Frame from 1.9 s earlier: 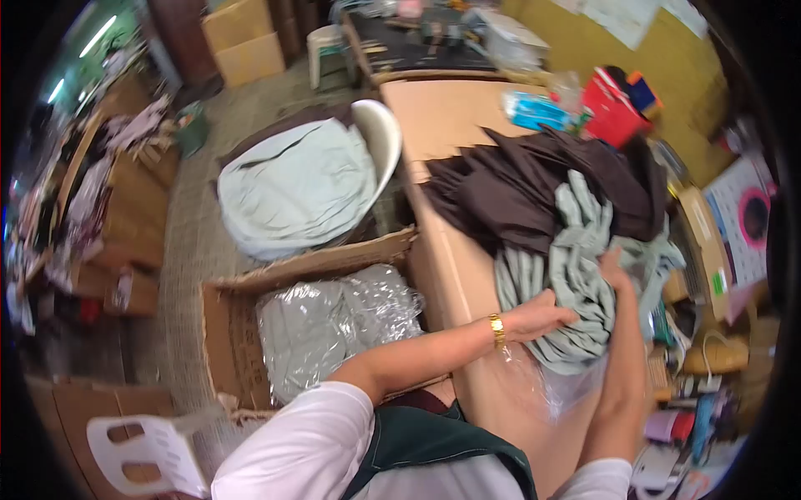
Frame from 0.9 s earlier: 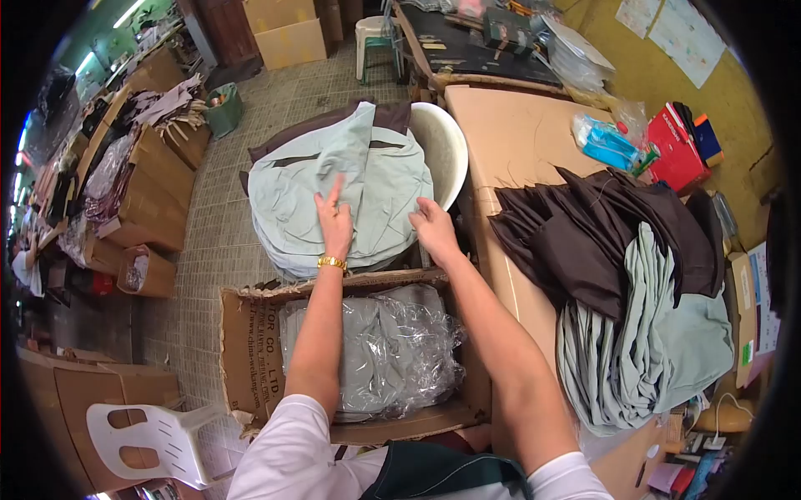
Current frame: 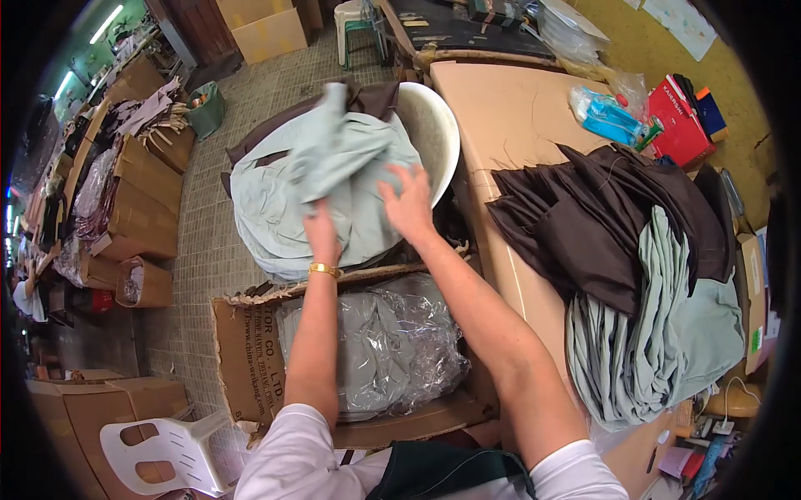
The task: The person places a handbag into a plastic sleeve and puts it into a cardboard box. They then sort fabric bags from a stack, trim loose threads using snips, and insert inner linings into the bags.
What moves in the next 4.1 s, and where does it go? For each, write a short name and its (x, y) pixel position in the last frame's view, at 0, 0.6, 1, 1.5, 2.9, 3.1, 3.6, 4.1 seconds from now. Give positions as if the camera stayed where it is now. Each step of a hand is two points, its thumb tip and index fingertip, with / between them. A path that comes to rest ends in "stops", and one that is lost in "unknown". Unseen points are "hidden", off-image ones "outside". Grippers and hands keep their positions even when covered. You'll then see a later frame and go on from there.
bunch of pale green fabric bags: (332, 162) (321, 168) (303, 186) (298, 191) (303, 177) (291, 146) (446, 327) hidden
left hand: (344, 206)/(336, 199) (331, 212)/(329, 212) (287, 218)/(304, 207) (280, 226)/(296, 208) (354, 224)/(329, 204) (313, 194)/(292, 181) (438, 369)/(443, 317) (657, 265)/(618, 99)
right hand: (387, 186)/(400, 164) (407, 177)/(411, 170) (385, 192)/(402, 179) (388, 182)/(392, 184) (364, 177)/(370, 180) (341, 197)/(351, 191) (386, 379)/(449, 300) unknown

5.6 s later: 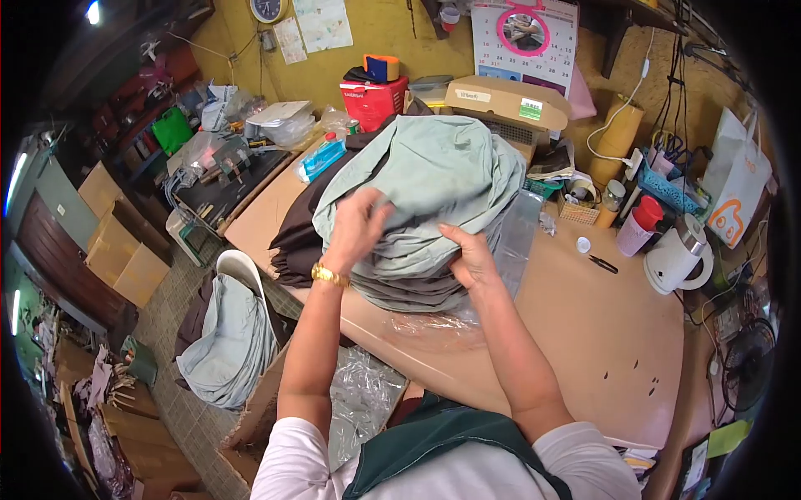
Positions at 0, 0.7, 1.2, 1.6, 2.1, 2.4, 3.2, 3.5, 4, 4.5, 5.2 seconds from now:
bunch of pale green fabric bags: (425, 194) (423, 189) (419, 190) (421, 191) (426, 191) (424, 193) (416, 214) (409, 212) stops
left hand: (385, 219)/(380, 200) (366, 189)/(370, 192) (380, 199)/(374, 201) (395, 230)/(403, 222) (437, 269)/(451, 249) (422, 192)/(406, 158) (341, 209)/(338, 204) (255, 319)/(253, 314) (184, 308)/(171, 310) (248, 312)/(237, 307) (449, 276)/(426, 228)
right hand: (441, 227)/(444, 210) (453, 217)/(451, 204) (454, 202)/(451, 186) (452, 212)/(454, 185) (521, 183)/(517, 173) (463, 147)/(475, 122) (557, 284)/(559, 273) (560, 304)/(561, 294) (563, 303)/(564, 293) (564, 293)/(564, 284) (609, 281)/(602, 291)

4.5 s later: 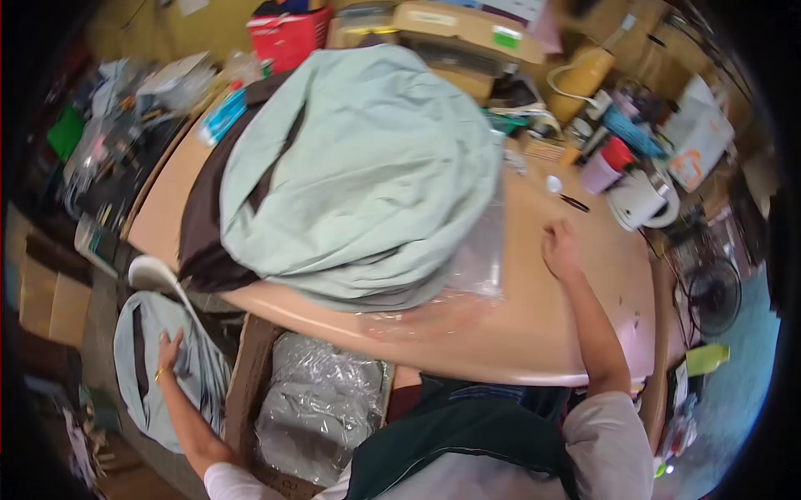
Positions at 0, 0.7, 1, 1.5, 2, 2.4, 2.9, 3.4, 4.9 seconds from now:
stack of green bags with brown linings: (338, 290) (338, 290) (338, 290) (363, 280) (330, 308) (356, 312) stops
bunch of pale green fabric bags: (360, 169) (360, 169) (360, 169) (336, 155) (297, 181) (310, 190) (305, 183) stops
green bag with brown lining: hidden hidden hidden hidden hidden (333, 171) (508, 277) (518, 303) (571, 333)
black thread snips: (574, 203) (587, 221) (544, 216) (553, 224) (553, 224) (547, 223) (661, 286) (584, 304) (587, 306)
left hand: (179, 330)/(166, 326) (452, 246)/(410, 183) (215, 296)/(208, 268) (233, 239)/(242, 231) (205, 325)/(200, 317) (327, 258)/(283, 163) (580, 326)/(596, 304) unknown
right hand: (549, 239)/(548, 230) (588, 223)/(581, 233) (536, 215)/(546, 214) (453, 154)/(441, 148) (459, 194)/(453, 186) (551, 231)/(552, 223) (638, 258)/(632, 251) (589, 304)/(574, 283) (576, 307)/(575, 300)

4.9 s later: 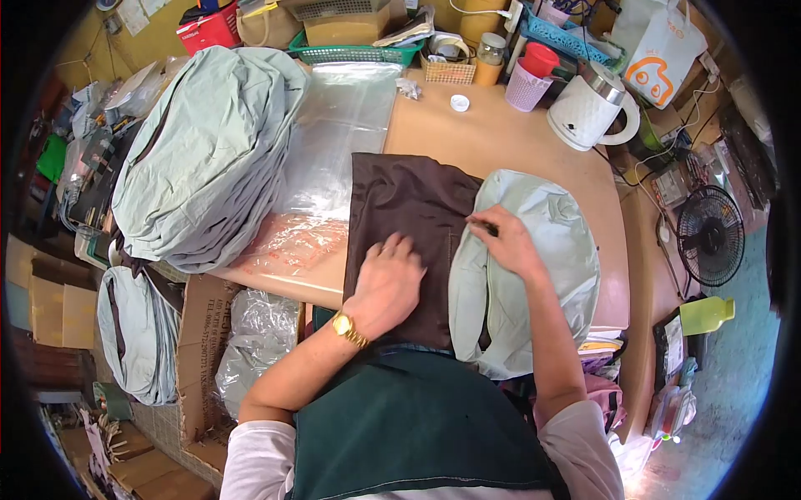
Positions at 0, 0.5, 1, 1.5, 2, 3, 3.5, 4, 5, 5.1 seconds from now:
green bag with brown lining: (469, 262) (473, 269) (472, 269) (473, 270) (462, 268) (475, 259) (475, 270) (479, 277) (479, 274) (484, 263)
black thread snips: (484, 226) (473, 231) (475, 243) (473, 243) (482, 199) (435, 155) (451, 190) (449, 172) (467, 191) (511, 150)
left hand: (415, 279)/(405, 247) (439, 224)/(429, 226) (438, 229)/(429, 217) (439, 230)/(429, 218) (372, 166)/(360, 145) (400, 168)/(394, 151) (354, 178)/(358, 169) (363, 179)/(375, 188) (384, 197)/(366, 180) (408, 229)/(380, 204)
right hand: (475, 230)/(475, 222) (463, 241)/(469, 231) (463, 256)/(468, 236) (465, 253)/(475, 235) (468, 201)/(478, 192) (413, 164)/(418, 163) (425, 195)/(440, 193) (432, 197)/(450, 168) (446, 184)/(453, 166) (480, 143)/(483, 134)

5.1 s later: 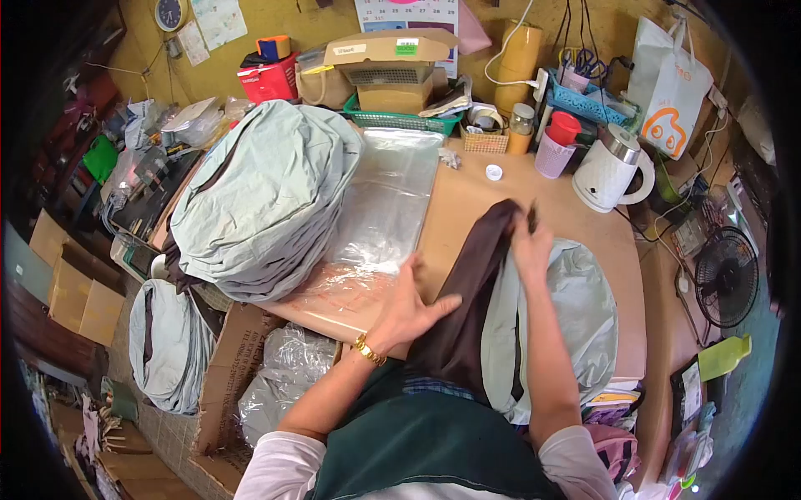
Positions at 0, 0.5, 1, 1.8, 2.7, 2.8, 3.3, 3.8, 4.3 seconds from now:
green bag with brown lining: (507, 315) (517, 296) (518, 274) (510, 274) (497, 275) stops
black thread snips: (532, 217) hidden hidden (461, 287) (406, 315) (412, 317) (423, 299) stops
left hand: (444, 284)/(421, 261) (451, 312)/(440, 325) (429, 316)/(422, 330) (382, 318)/(395, 319) (383, 322)/(396, 320) (380, 321)/(393, 319) (378, 325)/(392, 325) (381, 312)/(389, 316) (399, 315)/(388, 291)
right hand: (507, 212)/(511, 204) (517, 257)/(508, 232) (454, 286)/(440, 264) (446, 285)/(452, 267) (413, 321)/(421, 313) (417, 322)/(424, 312) (418, 302)/(429, 281) (420, 304)/(422, 287) (433, 299)/(426, 291)

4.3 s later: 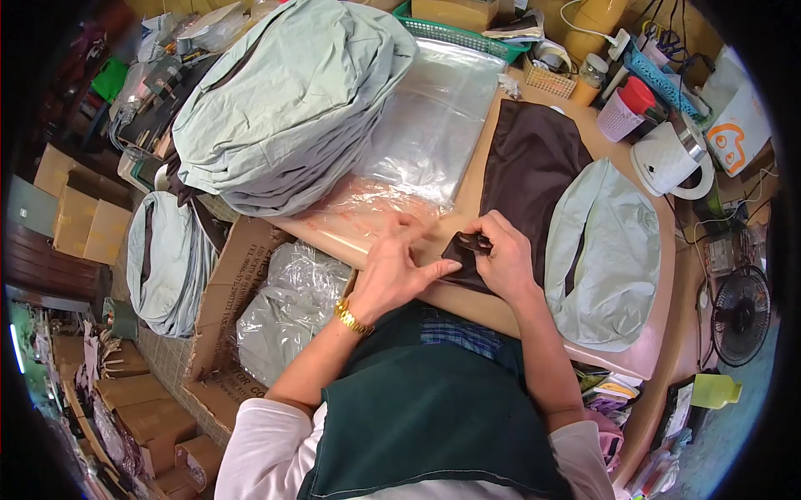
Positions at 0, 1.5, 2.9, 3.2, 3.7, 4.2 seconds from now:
green bag with brown lining: (557, 231) (552, 232) (573, 222) (574, 225) (567, 223) (574, 222)
black thread snips: (473, 242) (449, 255) (519, 226) (514, 226) (477, 249) (496, 240)
left hand: (439, 255)/(431, 223) (425, 244)/(427, 260) (465, 244)/(469, 229) (442, 230)/(455, 232) (437, 237)/(449, 240) (432, 260)/(435, 268)
right hand: (481, 242)/(476, 231) (462, 266)/(469, 267) (502, 215)/(510, 221) (497, 221)/(508, 213) (481, 259)/(488, 241) (491, 251)/(504, 231)

